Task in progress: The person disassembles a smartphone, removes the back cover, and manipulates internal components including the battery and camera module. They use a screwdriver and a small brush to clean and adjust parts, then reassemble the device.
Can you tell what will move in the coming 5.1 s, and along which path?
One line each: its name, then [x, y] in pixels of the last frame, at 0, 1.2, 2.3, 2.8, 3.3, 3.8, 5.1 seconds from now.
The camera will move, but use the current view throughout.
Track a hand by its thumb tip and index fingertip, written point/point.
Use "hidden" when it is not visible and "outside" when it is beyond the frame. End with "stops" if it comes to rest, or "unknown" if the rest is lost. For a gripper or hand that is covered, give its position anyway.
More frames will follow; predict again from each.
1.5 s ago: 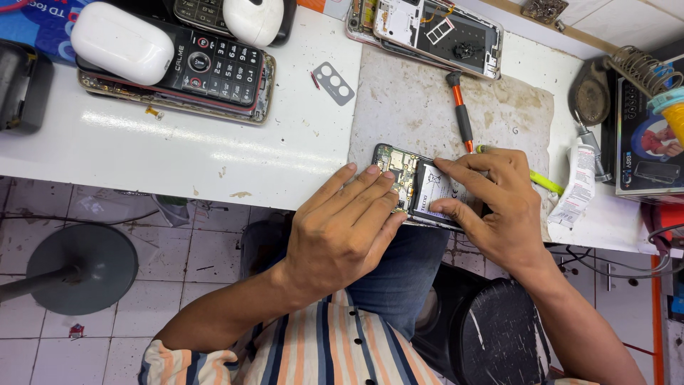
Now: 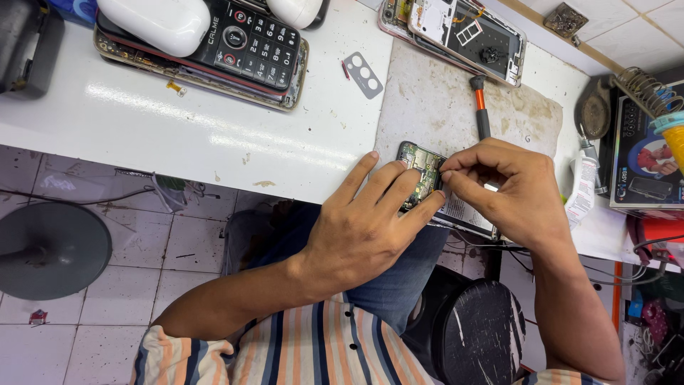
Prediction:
opened smartphone with exposed battery: [444, 192] [440, 184] [440, 183] [444, 187] [445, 185] [443, 190] [417, 199]
left hand: [424, 212]/[437, 192] [419, 211]/[433, 187] [418, 214]/[432, 190] [418, 215]/[432, 191] [417, 213]/[432, 188] [418, 212]/[426, 187] [359, 213]/[387, 191]
right hand: [449, 177]/[448, 166] [453, 196]/[443, 170] [460, 199]/[439, 169] [463, 199]/[450, 171] [458, 202]/[440, 169] [462, 205]/[445, 170] [432, 243]/[452, 185]

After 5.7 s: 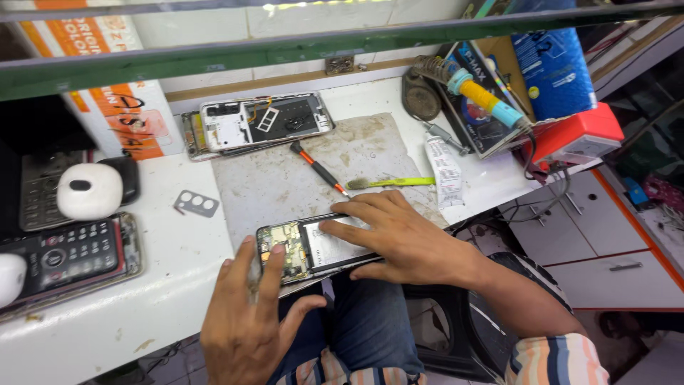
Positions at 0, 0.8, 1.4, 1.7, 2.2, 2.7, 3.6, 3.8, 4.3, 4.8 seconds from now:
opened smartphone with exposed battery: [321, 245] [286, 211] [328, 187] [334, 187] [330, 189] [334, 183] [318, 204] [321, 204] [323, 206] [313, 224]
left hand: [313, 302]/[272, 253] [289, 262]/[275, 189] [316, 208]/[299, 179] [320, 209]/[302, 172] [325, 209]/[307, 175] [322, 209]/[302, 172] [345, 219]/[312, 184] [348, 221]/[315, 185] [352, 229]/[316, 190] [342, 266]/[310, 215]
right hand: [355, 282]/[319, 228] [339, 226]/[336, 201] [346, 206]/[340, 199] [350, 207]/[341, 194] [334, 151]/[384, 103] [366, 176]/[349, 163] [360, 220]/[354, 207] [364, 223]/[357, 209] [363, 229]/[358, 218] [359, 256]/[355, 242]

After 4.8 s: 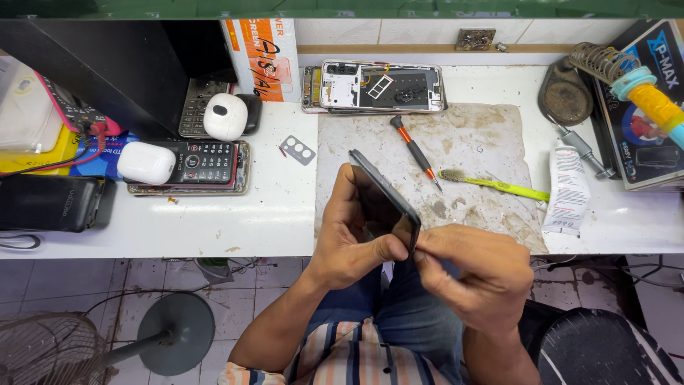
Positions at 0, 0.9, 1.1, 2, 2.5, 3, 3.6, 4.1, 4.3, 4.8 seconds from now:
opened smartphone with exposed battery: [385, 203] [343, 258] [333, 248] [374, 205] [378, 208] stops
silver phone midframe with camera lenses: [382, 87] [382, 87] [382, 87] [382, 87] [382, 87] [376, 81] [372, 78] [379, 71] [389, 41] [423, 131]
left hand: [398, 254]/[384, 193] [358, 284]/[351, 229] [352, 284]/[341, 218] [327, 232]/[302, 191] [327, 238]/[298, 191] [332, 235]/[301, 190] [335, 234]/[305, 190] [334, 234]/[304, 189] [334, 235]/[304, 190] [330, 240]/[276, 158]
right hand: [421, 251]/[422, 236] [386, 278]/[380, 264] [374, 275]/[378, 252] [405, 228]/[399, 211] [416, 121]/[412, 42] [422, 117]/[410, 56] [421, 97]/[429, 87] [425, 86]/[436, 79] [443, 63]/[454, 60] [492, 107]/[491, 109]

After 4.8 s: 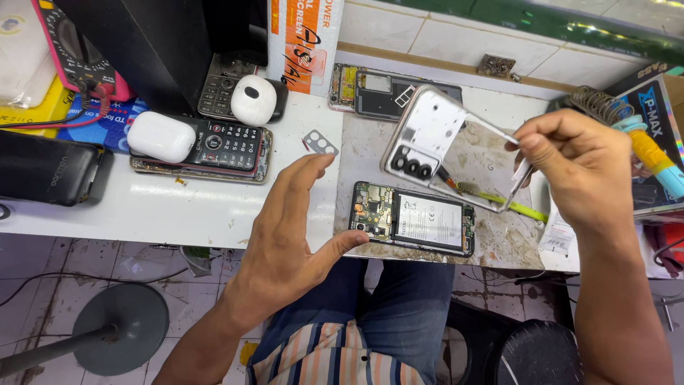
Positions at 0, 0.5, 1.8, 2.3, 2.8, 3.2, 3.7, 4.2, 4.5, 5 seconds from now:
silver phone midframe with camera lenses: [457, 150] [418, 220] [422, 234] [430, 244] [426, 244] [428, 258] [417, 232] [432, 218] [435, 213] [428, 207]
left hand: [367, 244]/[325, 157] [388, 270]/[387, 162] [382, 269]/[389, 206] [386, 258]/[391, 243] [383, 260]/[391, 251] [384, 278]/[392, 271] [379, 253]/[386, 205] [384, 257]/[387, 173] [385, 254]/[384, 171] [383, 248]/[380, 166]
right hand: [521, 137]/[517, 138] [467, 192]/[463, 190] [431, 202]/[413, 192] [405, 246]/[390, 239] [404, 262]/[389, 247] [406, 237]/[402, 236] [408, 218]/[408, 219] [402, 211]/[404, 210] [398, 209]/[399, 206] [401, 213]/[395, 206]

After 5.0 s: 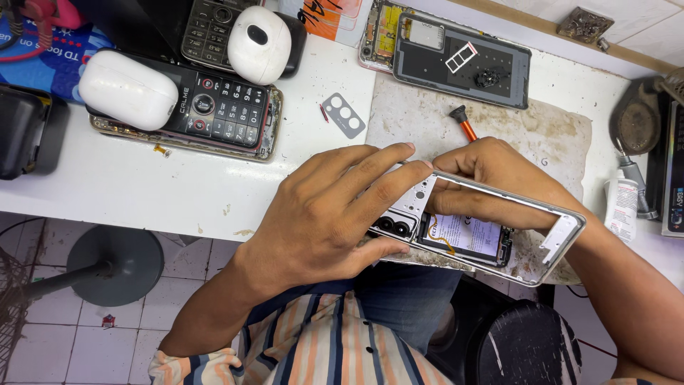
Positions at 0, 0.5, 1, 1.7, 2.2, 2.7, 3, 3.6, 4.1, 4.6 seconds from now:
silver phone midframe with camera lenses: [476, 224] [478, 223] [480, 224] [443, 222] [439, 222] stops
small black phone module: [487, 78] [487, 78] [487, 78] [487, 78] [487, 78] [487, 78] [486, 80] [532, 116] [534, 149] [536, 146]
left hand: [408, 260]/[423, 166] [404, 261]/[423, 167] [405, 259]/[424, 168] [412, 269]/[435, 177] [415, 273]/[431, 179] [416, 272]/[429, 176] [415, 274]/[428, 176] [414, 273]/[426, 175] [414, 270]/[428, 175] [420, 272]/[442, 182]
right hand: [429, 210]/[421, 198] [420, 202]/[424, 193] [428, 203]/[432, 194] [493, 291]/[518, 204] [481, 287]/[510, 207] [524, 190]/[538, 161] [507, 85]/[498, 67] [545, 124]/[549, 108] [541, 153]/[544, 140] [537, 157]/[545, 139]

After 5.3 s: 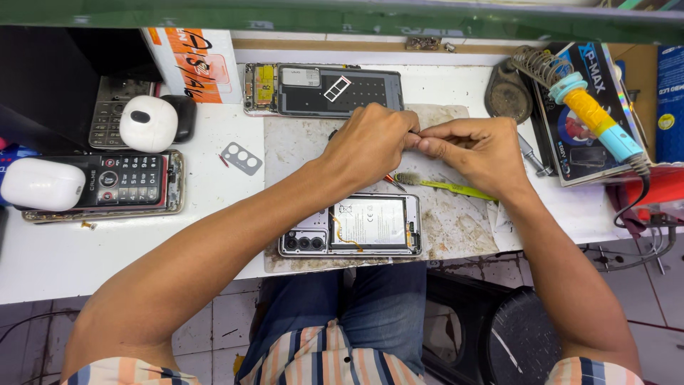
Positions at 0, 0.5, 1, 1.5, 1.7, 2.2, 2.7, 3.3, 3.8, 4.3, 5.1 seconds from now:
small black phone module: [420, 139] [420, 141] [426, 134] [428, 127] [431, 128] [440, 127] [457, 157] [404, 338] [359, 343] [389, 307] [400, 311]
gray test leads with red probe: hidden hidden hidden hidden hidden hidden hidden hidden hidden [513, 296] [430, 311]
left hand: [418, 140]/[409, 137] [411, 142]/[412, 133] [416, 146]/[411, 145] [429, 141]/[422, 132] [428, 135]/[425, 132] [425, 144]/[433, 114] [449, 168]/[453, 150] [399, 340]/[400, 339] [356, 347]/[361, 340] [386, 319]/[386, 305] [398, 320]/[403, 310]
right hand: [427, 145]/[424, 132] [434, 133]/[435, 129] [436, 135]/[441, 128] [439, 129]/[442, 122] [445, 127]/[442, 126] [452, 129]/[453, 111] [460, 169]/[472, 147] [495, 290]/[497, 284] [463, 241]/[467, 223] [454, 279]/[455, 270] [429, 308]/[423, 305]

